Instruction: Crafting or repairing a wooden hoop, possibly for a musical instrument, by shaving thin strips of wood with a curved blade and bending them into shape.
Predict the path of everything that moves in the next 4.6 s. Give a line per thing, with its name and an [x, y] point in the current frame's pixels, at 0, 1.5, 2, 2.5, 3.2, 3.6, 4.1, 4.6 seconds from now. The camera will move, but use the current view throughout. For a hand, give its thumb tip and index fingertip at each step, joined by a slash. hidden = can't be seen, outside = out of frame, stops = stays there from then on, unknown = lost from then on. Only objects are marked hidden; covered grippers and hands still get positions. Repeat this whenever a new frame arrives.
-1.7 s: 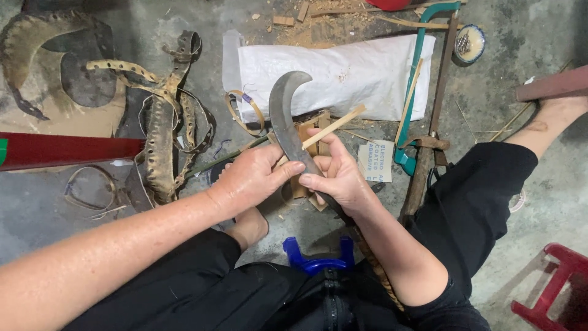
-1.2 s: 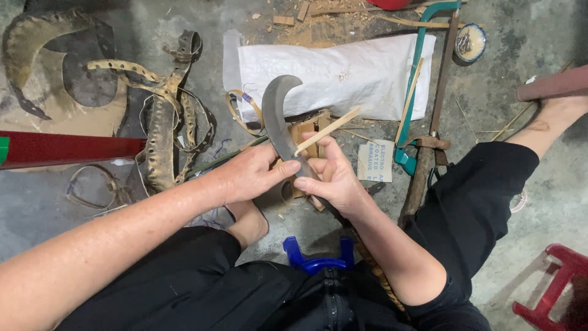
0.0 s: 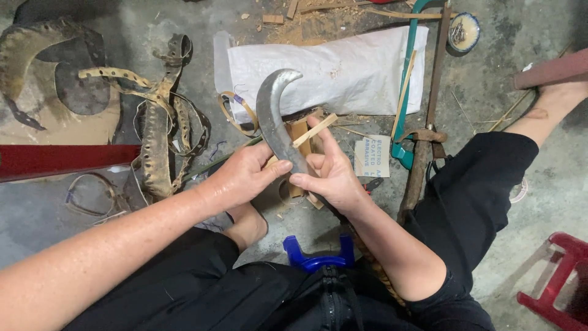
curved billhook with long wooden handle: [333, 211] [329, 213] [335, 207] [333, 211] [340, 205] [364, 182] [344, 194] [337, 198]
long thin bamboo strip: [271, 162] [268, 167] [274, 164] [270, 165] [270, 163] [282, 155] [284, 151] [287, 150]
left hand: [283, 164]/[285, 164] [298, 171]/[282, 181] [299, 160]/[278, 172] [291, 161]/[298, 158] [291, 159]/[284, 167] [282, 154]/[282, 168] [281, 151]/[279, 165] [284, 151]/[290, 162]
right hand: [291, 182]/[312, 120] [287, 186]/[297, 128] [293, 177]/[294, 136] [292, 178]/[315, 118] [300, 175]/[308, 123] [333, 140]/[336, 109] [307, 161]/[305, 128] [308, 165]/[295, 139]

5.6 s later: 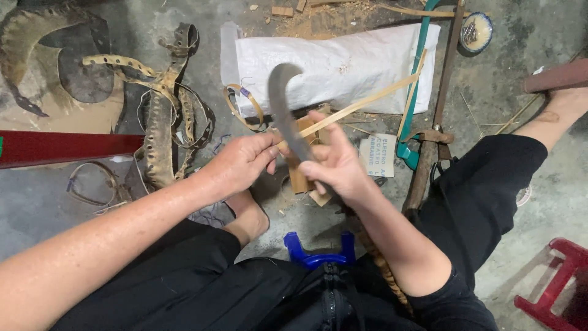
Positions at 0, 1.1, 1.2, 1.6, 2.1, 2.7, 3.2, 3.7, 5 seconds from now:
curved billhook with long wooden handle: [340, 204] [334, 209] [330, 210] [357, 196] [383, 175] [354, 190] [400, 163] [340, 201] [394, 167]
long thin bamboo strip: [292, 140] [283, 134] [281, 138] [268, 143] [257, 139] [267, 150] [257, 149] [267, 146] [197, 106]
left hand: [275, 148]/[279, 165] [267, 156]/[275, 160] [265, 155]/[271, 162] [260, 146]/[261, 163] [252, 141]/[253, 160] [263, 153]/[266, 170] [251, 153]/[252, 168] [261, 151]/[267, 162] [197, 121]/[208, 103]
right hand: [300, 169]/[311, 116] [292, 178]/[307, 121] [289, 180]/[305, 124] [321, 150]/[338, 102] [357, 130]/[364, 91] [320, 150]/[325, 105] [379, 108]/[381, 78] [296, 161]/[301, 110] [370, 117]/[390, 97]

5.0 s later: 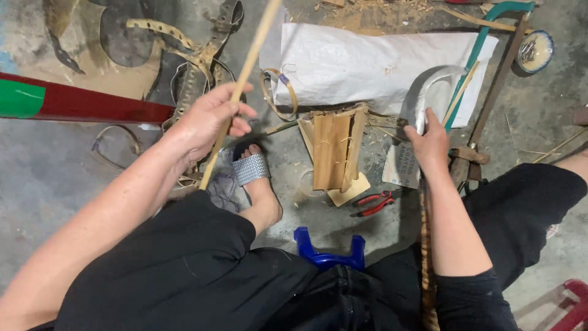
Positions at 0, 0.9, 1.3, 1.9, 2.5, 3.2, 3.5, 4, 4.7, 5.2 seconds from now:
curved billhook with long wooden handle: [424, 182] [430, 217] outside [472, 115] [480, 108] stops
long thin bamboo strip: [239, 88] [228, 32] [251, 44] [241, 28] [249, 56] [196, 72] [298, 115] [347, 140] [369, 121] [477, 126]
bamboo hoop with purple tie: [279, 95] [279, 95] [279, 95] [279, 95] [279, 95] [279, 124] [333, 142] [365, 165] [339, 140] [338, 144]
left hand: [237, 104]/[250, 86] [240, 51]/[239, 37] [257, 42]/[255, 36] [256, 72]/[260, 67] [260, 72]/[258, 54] [197, 83]/[204, 75] [287, 119]/[292, 126] [335, 152]/[342, 148] [320, 153]/[333, 134] [319, 162]/[329, 141]
right hand: [408, 126]/[432, 108] [418, 240]/[433, 215] [559, 210]/[565, 200] [454, 124]/[477, 119] [444, 112]/[464, 95] [295, 92]/[285, 82] [368, 121]/[354, 104] [394, 133]/[387, 116] [407, 104]/[393, 101] [478, 131]/[452, 122]

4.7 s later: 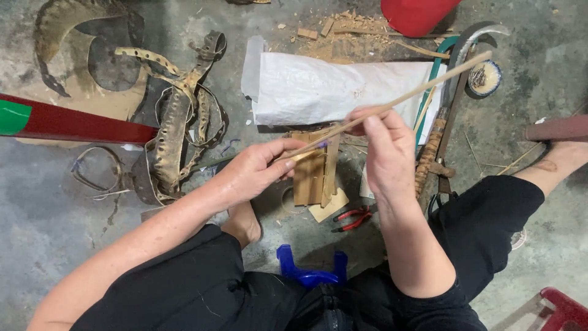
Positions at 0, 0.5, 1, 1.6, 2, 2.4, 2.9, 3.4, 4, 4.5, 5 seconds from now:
long thin bamboo strip: [335, 131] [425, 133] [386, 133] [329, 115] [324, 121] [297, 137] [292, 148] [287, 146] [270, 131] [265, 122] [273, 111]
bamboo hoop with purple tie: [311, 150] [311, 155] [303, 155] [302, 134] [309, 147] [311, 138] [309, 151] [305, 153] [296, 152] [291, 159] [311, 130]
left hand: [293, 161]/[305, 144] [294, 171]/[303, 152] [292, 154]/[305, 158] [289, 145]/[309, 140] [294, 149]/[313, 139] [286, 147]/[305, 142] [286, 150]/[306, 153] [282, 151]/[300, 150] [261, 136]/[281, 135] [252, 129]/[274, 125] [263, 112]/[284, 103]
right hand: [366, 116]/[354, 114] [423, 135]/[403, 129] [363, 140]/[359, 116] [311, 128]/[309, 112] [313, 124]/[312, 115] [355, 111]/[368, 82] [324, 142]/[346, 101] [337, 135]/[336, 117] [344, 144]/[324, 125] [336, 171]/[313, 166] [351, 137]/[340, 138]

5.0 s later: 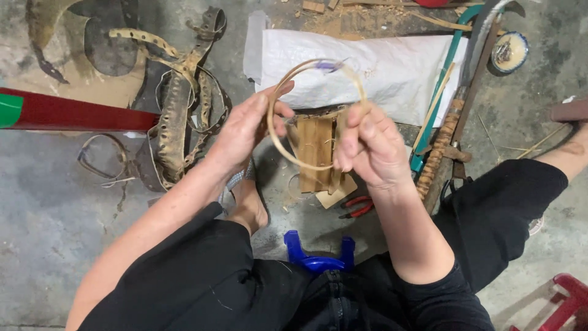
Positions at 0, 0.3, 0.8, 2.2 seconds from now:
long thin bamboo strip: [275, 95] [279, 91] [269, 94] [270, 56]
bamboo hoop with purple tie: [316, 115] [319, 111] [307, 119] [314, 94]
left hand: [264, 96]/[287, 85] [267, 103]/[286, 87] [261, 101]/[281, 89] [253, 112]/[263, 102]
right hand: [360, 122]/[348, 123] [363, 112]/[350, 112] [342, 127]/[331, 128] [364, 119]/[355, 117]

